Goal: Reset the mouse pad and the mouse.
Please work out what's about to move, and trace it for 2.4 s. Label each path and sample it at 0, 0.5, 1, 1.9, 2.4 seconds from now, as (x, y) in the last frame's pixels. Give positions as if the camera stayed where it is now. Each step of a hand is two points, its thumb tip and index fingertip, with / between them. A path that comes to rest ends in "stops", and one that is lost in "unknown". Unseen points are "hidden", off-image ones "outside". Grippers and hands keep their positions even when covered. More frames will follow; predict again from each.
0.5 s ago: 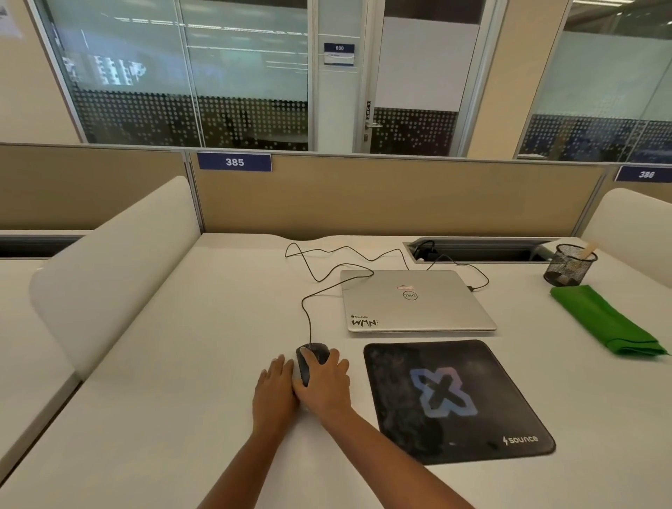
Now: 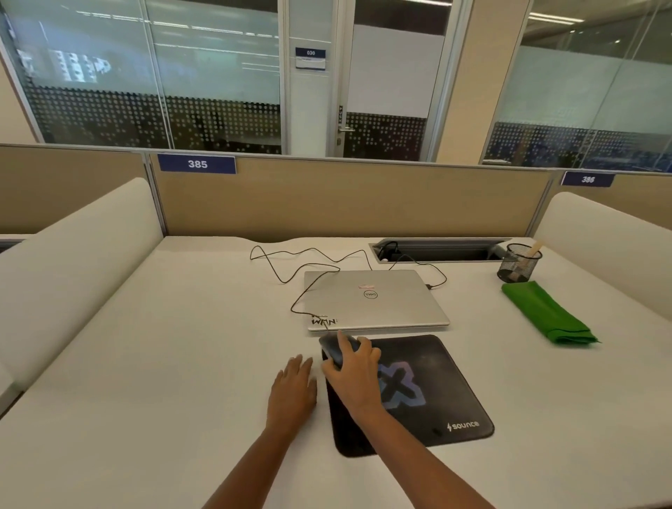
black wired mouse: (340, 352) (394, 375) (394, 380) stops
left hand: (312, 372)/(308, 349) (351, 388)/(337, 361) (352, 389)/(339, 364) (369, 384)/(350, 360) (353, 336)/(334, 310)
right hand: (326, 353)/(341, 326) (385, 377)/(402, 350) (381, 386)/(396, 355) (424, 387)/(425, 362) (467, 313)/(461, 294)

